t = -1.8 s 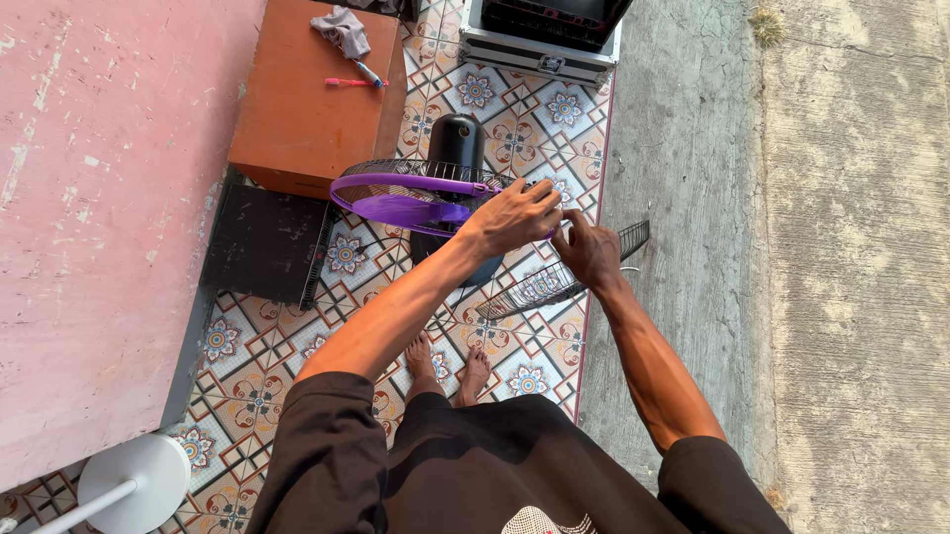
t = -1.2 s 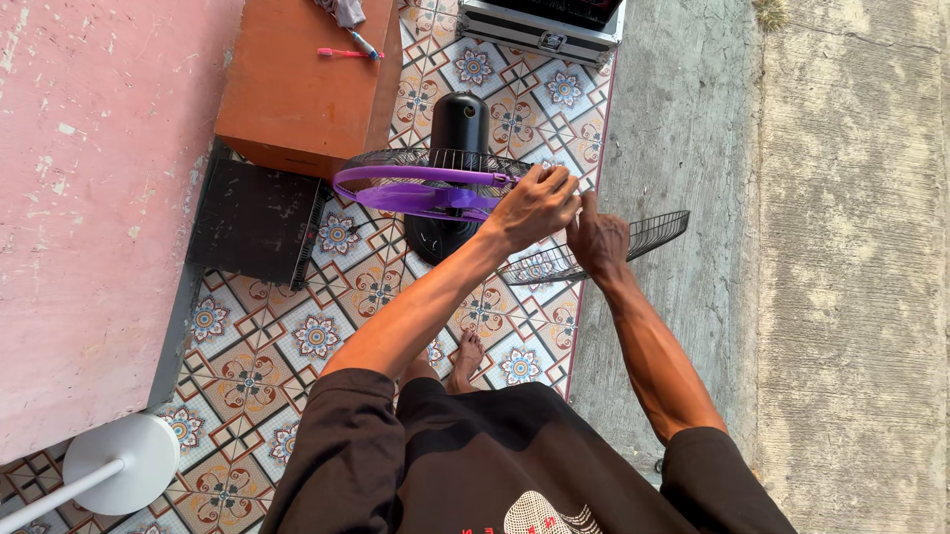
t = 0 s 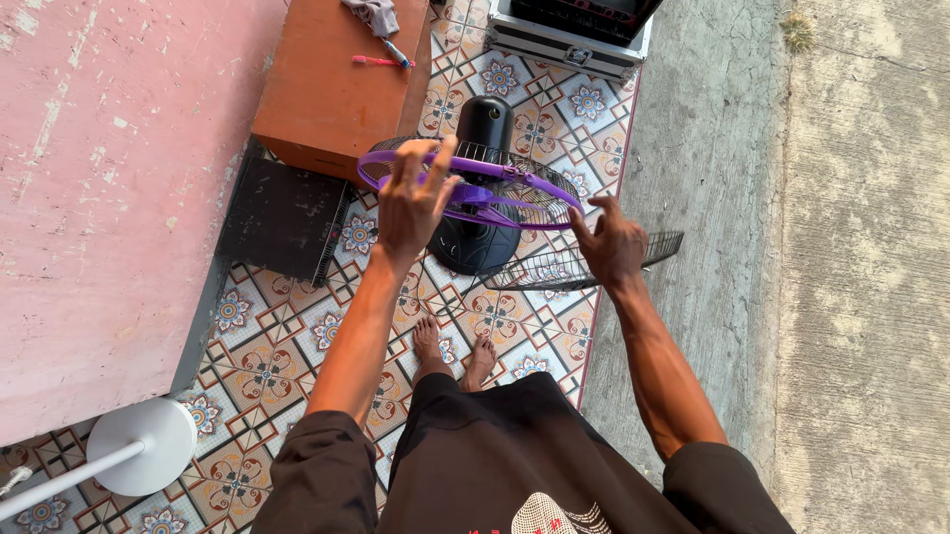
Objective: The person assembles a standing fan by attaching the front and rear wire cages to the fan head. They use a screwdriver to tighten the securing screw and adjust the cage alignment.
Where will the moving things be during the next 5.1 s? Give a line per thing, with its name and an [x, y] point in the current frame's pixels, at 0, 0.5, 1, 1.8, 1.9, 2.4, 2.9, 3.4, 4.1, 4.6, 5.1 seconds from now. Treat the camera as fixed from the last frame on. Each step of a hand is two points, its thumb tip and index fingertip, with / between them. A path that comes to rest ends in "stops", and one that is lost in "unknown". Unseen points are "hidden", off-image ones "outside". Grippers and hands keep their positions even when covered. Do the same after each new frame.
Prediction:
black wire front fan cage: [582, 264] [487, 290] [467, 282] [469, 270] [470, 274] [465, 283] [468, 262] stops
purple plastic rim ring: [469, 190] [462, 204] [462, 204] [462, 204] [462, 204] [462, 204] [462, 204] [462, 204] [457, 216] stops
left hand: [450, 182]/[444, 148] [363, 250]/[396, 249] [337, 246]/[367, 238] [351, 238]/[355, 235] [356, 244]/[371, 243] [349, 239]/[384, 239] [344, 218]/[386, 220] [349, 209]/[395, 208] [352, 210]/[382, 206] [350, 213]/[392, 212] [346, 212]/[391, 210]
right hand: [573, 214]/[591, 210] [577, 239]/[586, 252] [561, 287]/[576, 308] [556, 265]/[567, 247] [558, 272]/[566, 250] [588, 287]/[585, 248] [581, 281]/[590, 251] [584, 276]/[588, 252] [590, 269]/[580, 247] [585, 266]/[584, 253] [584, 268]/[583, 258]

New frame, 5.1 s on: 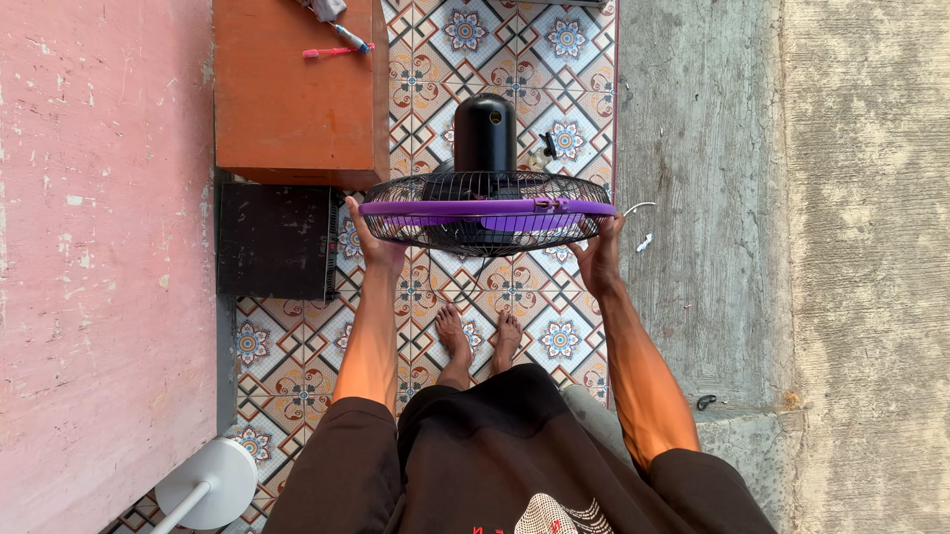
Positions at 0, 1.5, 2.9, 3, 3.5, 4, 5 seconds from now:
black wire front fan cage: [481, 233] [490, 241] [491, 226] [491, 226] [492, 227] [494, 223] [519, 232]
purple plastic rim ring: [487, 209] [492, 220] [493, 188] [495, 187] [503, 188] [501, 182] [519, 190]
black fan with purple blades: [484, 185] [485, 188] [490, 92] [496, 94] [519, 89] [506, 80] [492, 115]
left hand: [345, 205]/[391, 193] [346, 217]/[379, 200] [556, 232]/[543, 176] [559, 228]/[559, 173] [552, 224]/[561, 187] [557, 221]/[542, 181] [418, 211]/[402, 172]
right hand: [608, 224]/[601, 211] [594, 233]/[569, 226] [530, 206]/[524, 184] [532, 208]/[528, 183] [540, 218]/[542, 186] [542, 195]/[534, 163] [542, 186]/[525, 161]

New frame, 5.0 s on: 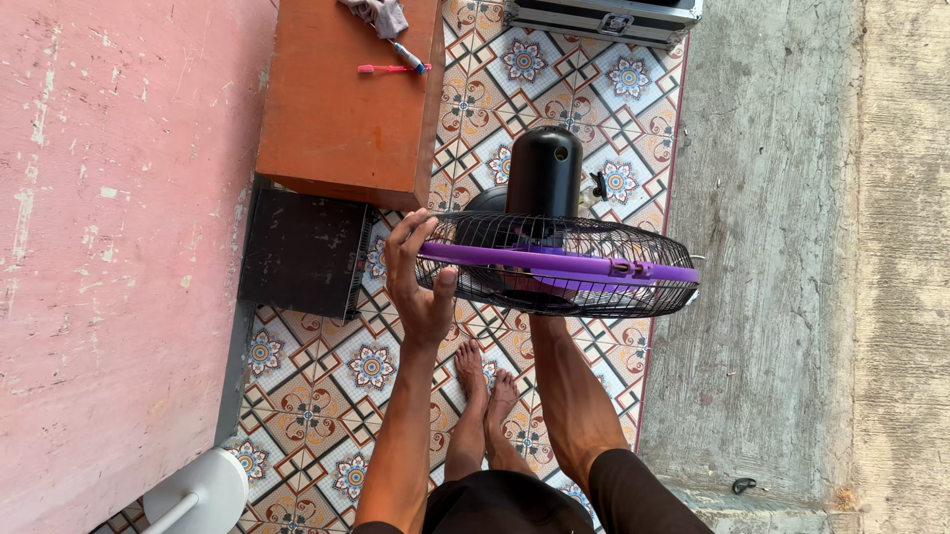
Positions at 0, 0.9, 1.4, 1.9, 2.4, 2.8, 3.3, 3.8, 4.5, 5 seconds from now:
black wire front fan cage: [552, 291] [545, 282] [545, 279] [552, 271] [541, 261] [517, 266] [512, 272] [503, 273] [498, 268] [511, 288]
purple plastic rim ring: [558, 264] [544, 258] [549, 256] [559, 250] [552, 237] [554, 239] [555, 243] [541, 244] [510, 237] [511, 225]
black fan with purple blades: [542, 230] [530, 225] [532, 226] [537, 218] [519, 206] [520, 208] [519, 213] [510, 212] [512, 200] [512, 200]
left hand: [448, 269]/[436, 223] [430, 271]/[418, 227] [423, 269]/[412, 230] [423, 270]/[412, 236] [487, 258]/[433, 221] [664, 207]/[665, 194] [666, 225]/[658, 212] [650, 216]/[641, 196] [677, 247]/[670, 222] [370, 279]/[388, 246]
right hand: [579, 239]/[563, 212] [580, 234]/[559, 209] [582, 231]/[558, 207] [586, 229]/[559, 208] [585, 228]/[554, 210] [595, 230]/[562, 214] [601, 233]/[568, 217] [604, 237]/[571, 224] [605, 236]/[569, 225] [609, 229]/[571, 215]

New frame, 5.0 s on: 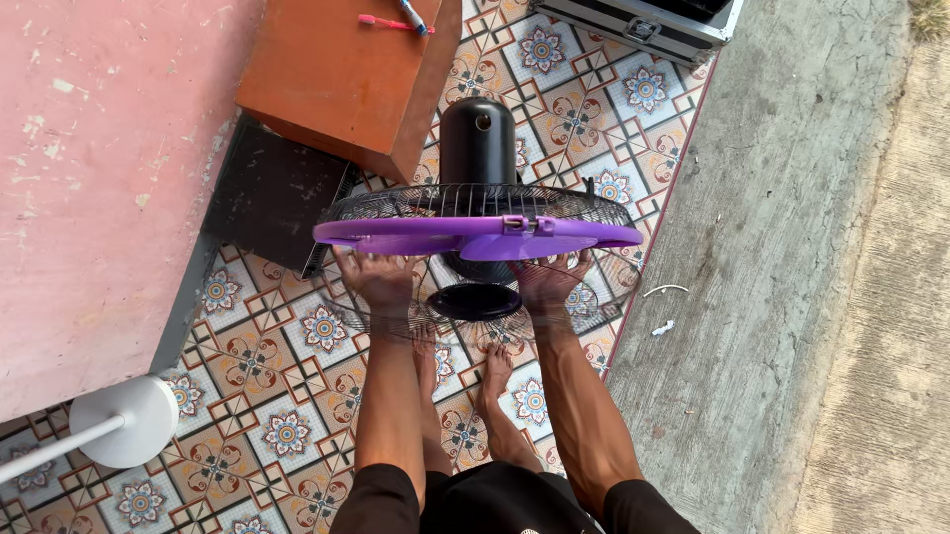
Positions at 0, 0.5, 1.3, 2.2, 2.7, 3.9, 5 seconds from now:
black wire front fan cage: [478, 291] [487, 298] [481, 278] [490, 249] [483, 254] stops
left hand: [335, 253]/[362, 224] [337, 246]/[368, 220] [324, 247]/[350, 228] [338, 219]/[359, 195] [323, 216]/[350, 200] [334, 234]/[329, 201] [338, 228]/[341, 204]
right hand: [587, 252]/[555, 230] [625, 265]/[594, 234] [616, 264]/[587, 246] [621, 259]/[616, 244] [651, 261]/[628, 236] [646, 269]/[666, 224] [647, 267]/[626, 237]

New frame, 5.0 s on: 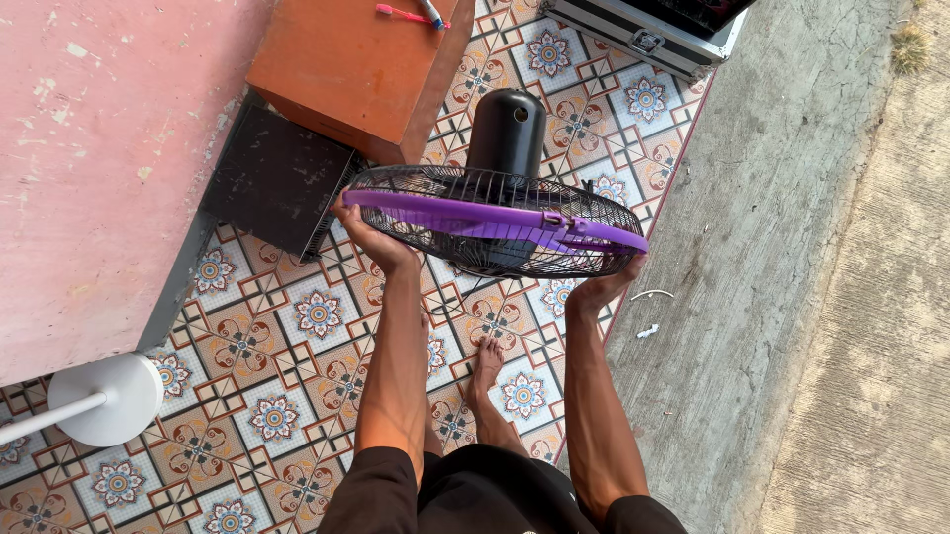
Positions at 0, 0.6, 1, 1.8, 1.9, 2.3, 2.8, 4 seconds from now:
black wire front fan cage: [491, 243] [478, 270] [479, 256] [484, 243] stops
left hand: [349, 207]/[352, 185] [328, 250]/[337, 212] [328, 227]/[340, 188] [337, 199]/[346, 163] [338, 197]/[348, 158] [340, 189]/[360, 174] [340, 202]/[356, 162] [338, 202]/[354, 177]
right hand: [649, 261]/[629, 233] [629, 275]/[643, 239] [627, 273]/[638, 235] [629, 274]/[628, 241] [628, 278]/[623, 245] [629, 281]/[612, 251] [636, 278]/[615, 246] [649, 267]/[618, 239]

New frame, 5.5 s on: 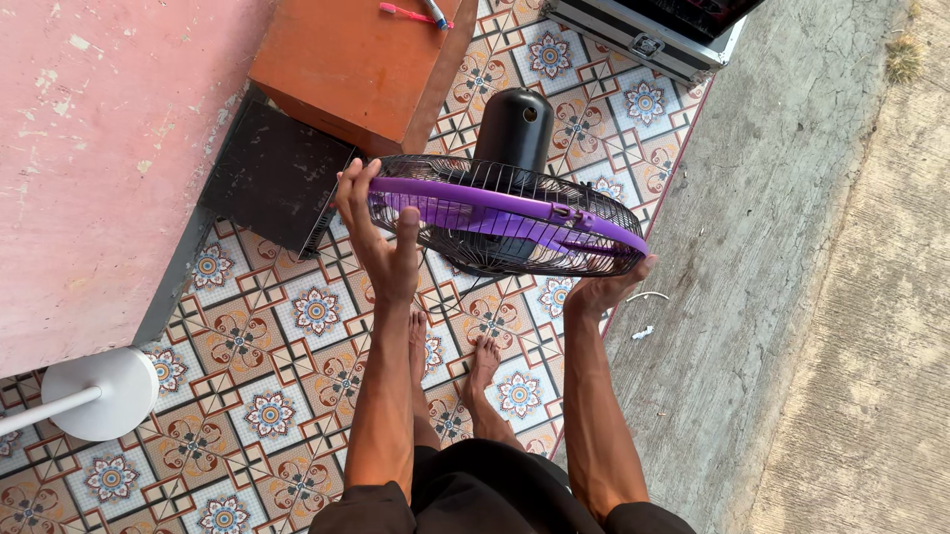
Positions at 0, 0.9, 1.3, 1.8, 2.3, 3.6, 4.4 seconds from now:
black wire front fan cage: [499, 237] [502, 231] [498, 228] [497, 226] [500, 239] [491, 314] [447, 404]
purple plastic rim ring: [502, 214] [506, 212] [504, 209] [504, 210] [504, 220] [493, 294] [451, 379]
left hand: [410, 211]/[376, 168] [548, 223]/[549, 184] [562, 222]/[562, 189] [555, 222]/[560, 198] [537, 239]/[527, 181] [350, 286]/[364, 291] [254, 387]/[280, 392]
right hand: [651, 266]/[617, 244] [659, 258]/[625, 235] [656, 260]/[619, 246] [658, 260]/[631, 235] [660, 265]/[629, 243] [637, 318]/[619, 293] [621, 328]/[616, 353]

